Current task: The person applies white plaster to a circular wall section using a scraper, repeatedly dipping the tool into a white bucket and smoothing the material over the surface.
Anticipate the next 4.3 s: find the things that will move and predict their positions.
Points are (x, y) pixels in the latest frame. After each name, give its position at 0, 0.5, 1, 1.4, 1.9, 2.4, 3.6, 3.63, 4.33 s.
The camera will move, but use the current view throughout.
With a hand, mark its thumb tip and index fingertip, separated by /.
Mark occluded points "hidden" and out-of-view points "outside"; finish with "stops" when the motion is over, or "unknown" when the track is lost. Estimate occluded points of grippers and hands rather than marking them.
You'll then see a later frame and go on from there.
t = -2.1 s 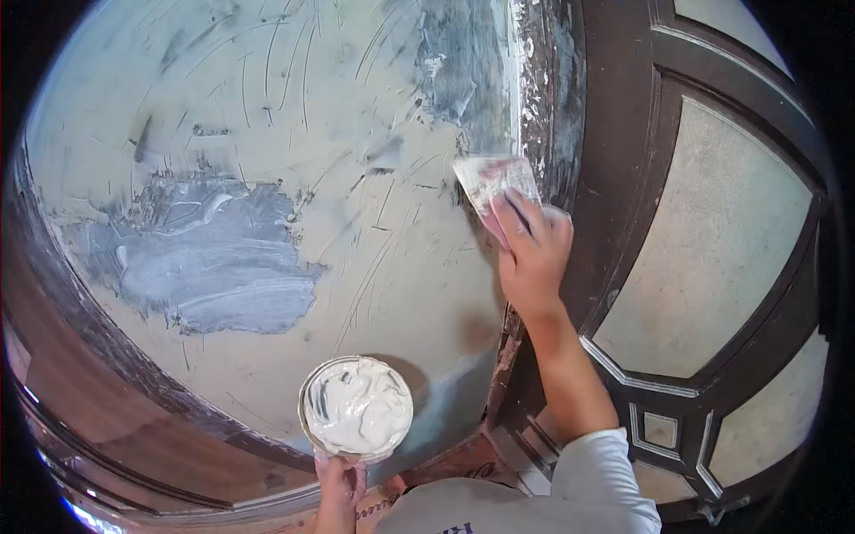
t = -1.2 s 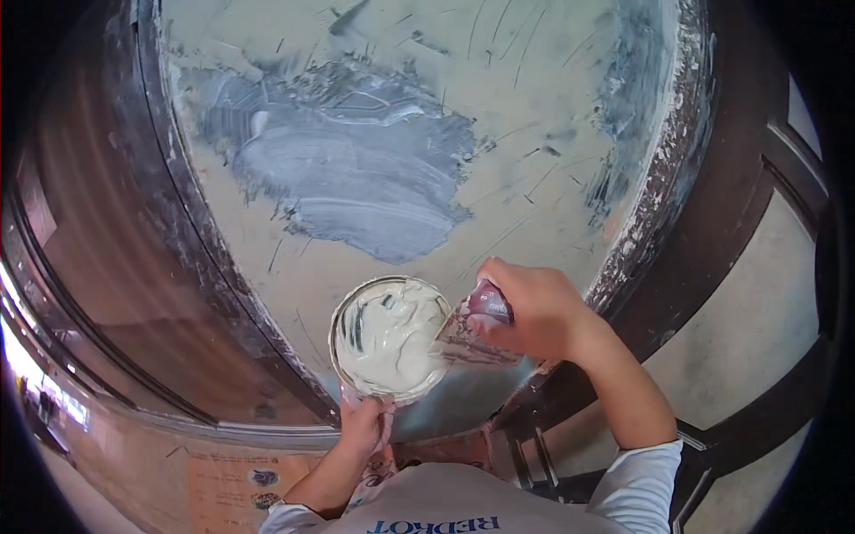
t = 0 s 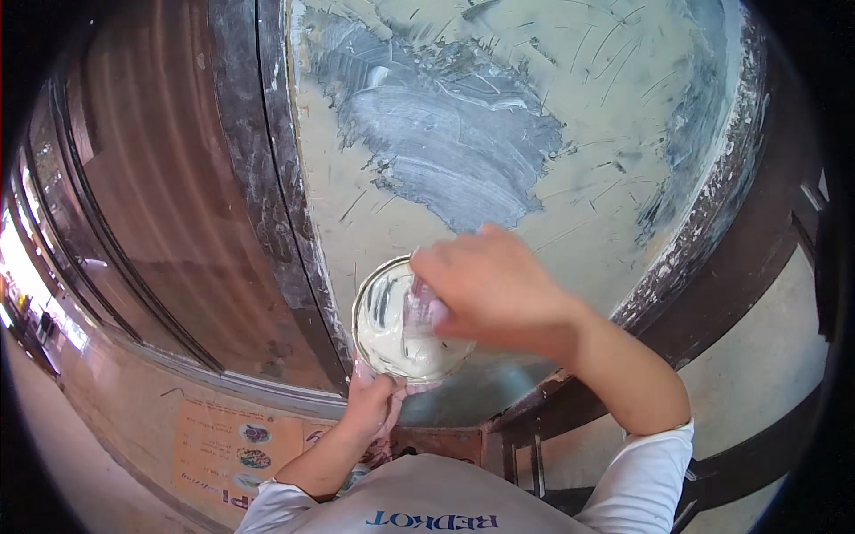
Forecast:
round container of white plaster: (413, 320) (405, 325) (411, 332) (411, 332) (393, 327) (378, 323) (427, 337) (427, 337) (437, 337)
plaster-stained red scraper: (426, 307) (388, 320) (385, 301) (381, 299) (437, 292) (572, 292) (629, 234) (627, 240) (599, 293)
left hand: (399, 382)/(380, 327) (394, 380)/(383, 327) (398, 380)/(388, 330) (397, 387)/(387, 329) (380, 387)/(366, 326) (357, 384)/(359, 323) (398, 382)/(399, 332) (398, 382)/(399, 332) (406, 380)/(412, 333)
right hand: (445, 317)/(434, 288) (408, 324)/(398, 292) (407, 301)/(400, 269) (400, 301)/(393, 266) (461, 301)/(455, 261) (579, 286)/(589, 281) (647, 247)/(663, 244) (642, 253)/(653, 251) (607, 298)/(606, 300)

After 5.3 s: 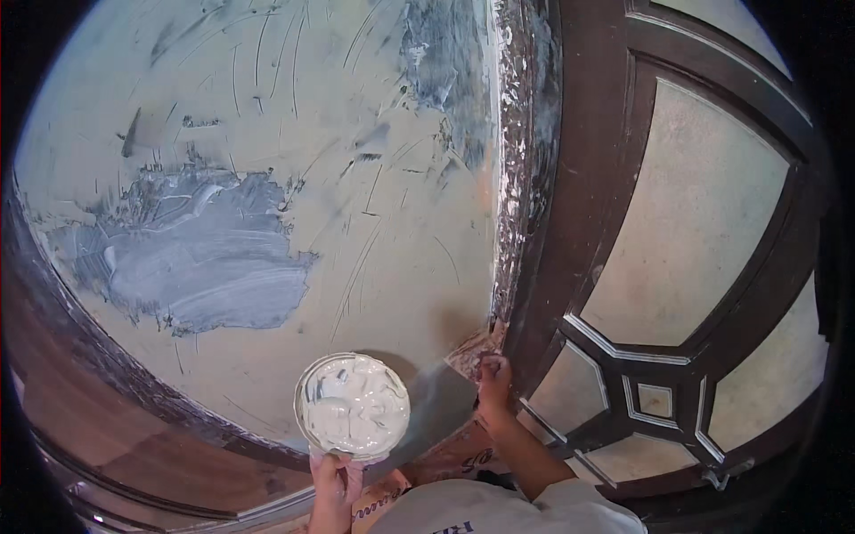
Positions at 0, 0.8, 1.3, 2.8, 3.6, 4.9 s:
round container of white plaster: (353, 407) (322, 433) (294, 438) (317, 428) (341, 423) (401, 391)
plaster-stained red scraper: (478, 358) (476, 361) (412, 305) (428, 338) (463, 345) (499, 335)
left hand: (345, 459)/(332, 413) (311, 480)/(299, 437) (288, 488)/(271, 442) (303, 474)/(296, 432) (338, 474)/(322, 429) (402, 445)/(378, 402)
right hand: (485, 357)/(487, 356) (479, 365)/(483, 363) (417, 316)/(424, 315) (434, 350)/(438, 344) (466, 351)/(468, 346) (516, 327)/(508, 317)

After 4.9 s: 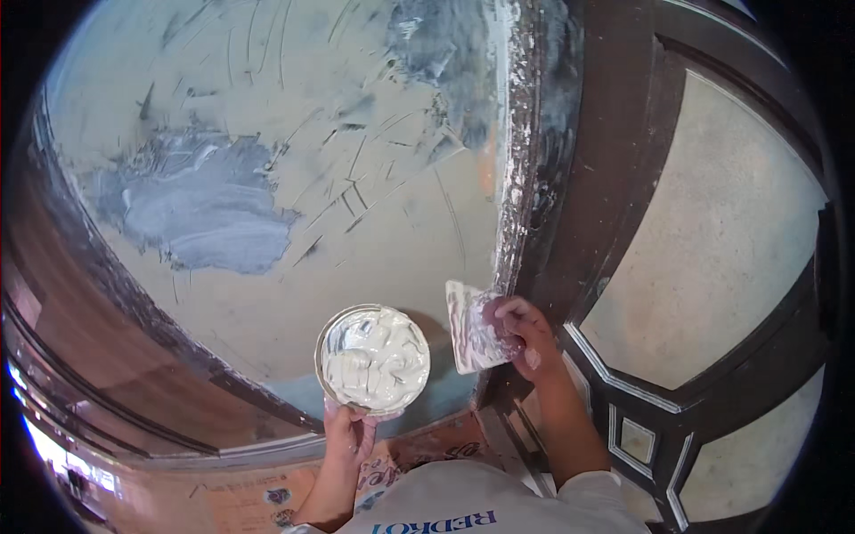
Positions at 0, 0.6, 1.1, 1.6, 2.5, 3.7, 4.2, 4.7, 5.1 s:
round container of white plaster: (373, 359) (345, 379) (329, 395) (296, 387) (269, 363) (290, 366) (276, 362) (290, 360) (289, 363)
plaster-stained red scraper: (482, 327) (434, 355) (374, 350) (395, 311) (333, 331) (283, 330) (329, 343) (356, 332) (367, 233)
left hand: (358, 411)/(350, 364) (333, 431)/(317, 386) (310, 445)/(292, 393) (280, 439)/(271, 386) (279, 418)/(249, 381) (290, 418)/(266, 374) (277, 414)/(261, 368) (289, 414)/(266, 367) (284, 417)/(267, 370)
right hand: (502, 322)/(496, 310) (453, 339)/(447, 345) (394, 344)/(386, 348) (417, 320)/(419, 278) (336, 329)/(336, 315) (274, 319)/(285, 303) (345, 348)/(328, 332) (361, 338)/(365, 315) (367, 239)/(381, 195)

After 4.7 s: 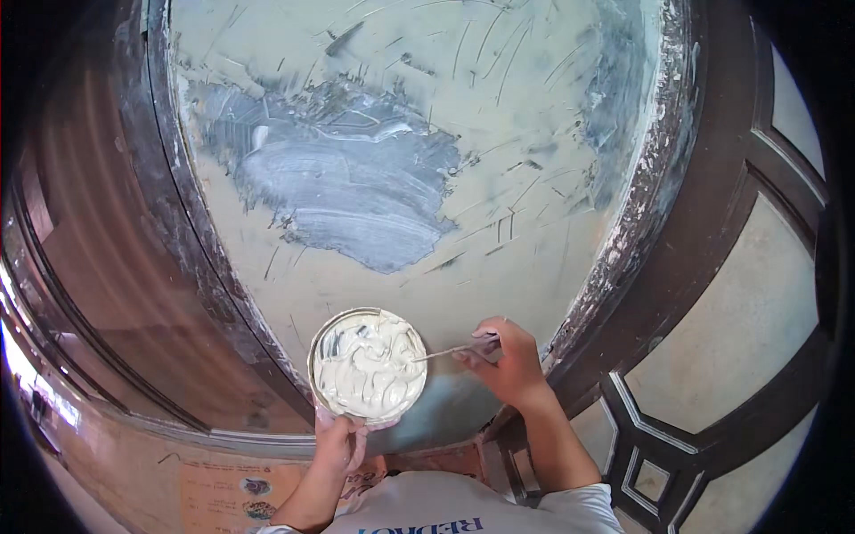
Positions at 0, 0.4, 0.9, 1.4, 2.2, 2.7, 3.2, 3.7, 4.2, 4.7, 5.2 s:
round container of white plaster: (367, 366) (368, 369) (361, 375) (368, 376) (376, 383) (383, 384) (381, 386) (380, 387) (372, 394) stops
plaster-stained red scraper: (462, 350) (509, 260) (540, 155) (530, 187) (586, 209) (519, 247) (596, 173) (490, 193) (582, 110) (485, 220) (500, 227)
left hand: (357, 421)/(334, 368) (353, 424)/(337, 371) (347, 428)/(331, 377) (348, 428)/(335, 377) (355, 431)/(341, 383) (364, 434)/(349, 385) (362, 437)/(352, 393) (361, 436)/(347, 391) (352, 444)/(337, 396) (350, 447)/(337, 400) (346, 450)/(335, 399)
right hand: (465, 356)/(476, 335) (510, 266)/(529, 230) (546, 149)/(570, 116) (544, 176)/(565, 142) (578, 209)/(603, 188) (543, 233)/(563, 205) (589, 167)/(613, 146) (528, 166)/(541, 131) (575, 104)/(598, 79) (511, 198)/(526, 169) (538, 197)/(558, 171)

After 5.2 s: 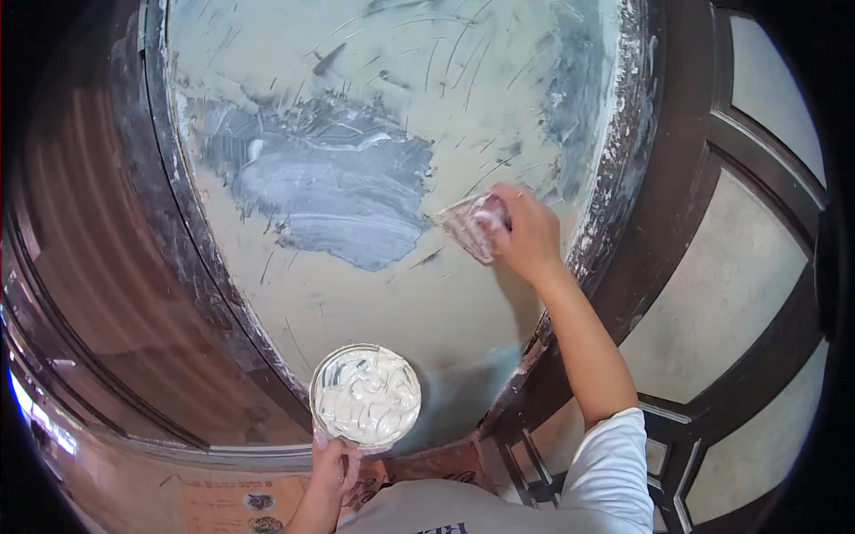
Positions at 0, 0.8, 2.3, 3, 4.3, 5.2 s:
round container of white plaster: (365, 398) (379, 400) (330, 409) (307, 404) (336, 385) (405, 374)
plaster-stained red scraper: (477, 224) (503, 249) (473, 292) (395, 331) (430, 358) (458, 351)
left hand: (347, 449)/(332, 401) (360, 446)/(347, 398) (317, 458)/(306, 414) (286, 448)/(281, 404) (320, 435)/(311, 385) (396, 421)/(379, 378)
right hand: (511, 193)/(528, 168) (496, 280)/(489, 265) (460, 325)/(453, 304) (393, 358)/(382, 342) (437, 374)/(431, 353) (475, 365)/(470, 351)

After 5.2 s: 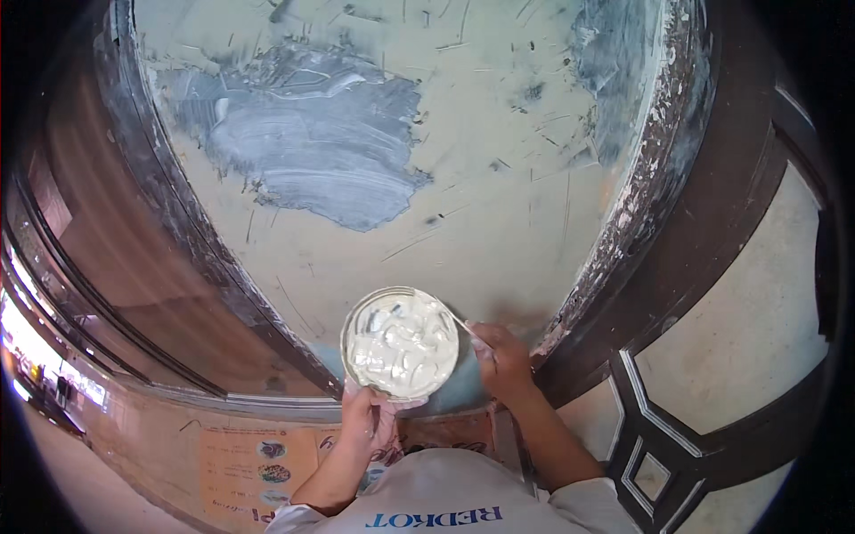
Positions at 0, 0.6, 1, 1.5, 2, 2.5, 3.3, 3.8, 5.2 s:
round container of white plaster: (399, 344) (438, 351) (446, 376) (418, 374) (383, 372) (346, 363) (274, 356) (303, 353) (358, 359)
plaster-stained red scraper: (461, 326) (503, 340) (504, 320) (517, 317) (500, 312) (537, 213) (396, 299) (414, 306) (408, 333)
left hand: (381, 395)/(375, 345) (414, 402)/(402, 354) (423, 428)/(402, 372) (401, 422)/(386, 377) (367, 426)/(355, 386) (329, 415)/(318, 374) (257, 402)/(253, 362) (280, 397)/(278, 352) (343, 414)/(318, 366)
right hand: (478, 344)/(473, 328) (519, 319)/(507, 313) (519, 308)/(509, 298) (536, 309)/(532, 299) (515, 317)/(515, 298) (525, 258)/(526, 221) (397, 335)/(390, 313) (427, 329)/(433, 307) (427, 325)/(414, 295)

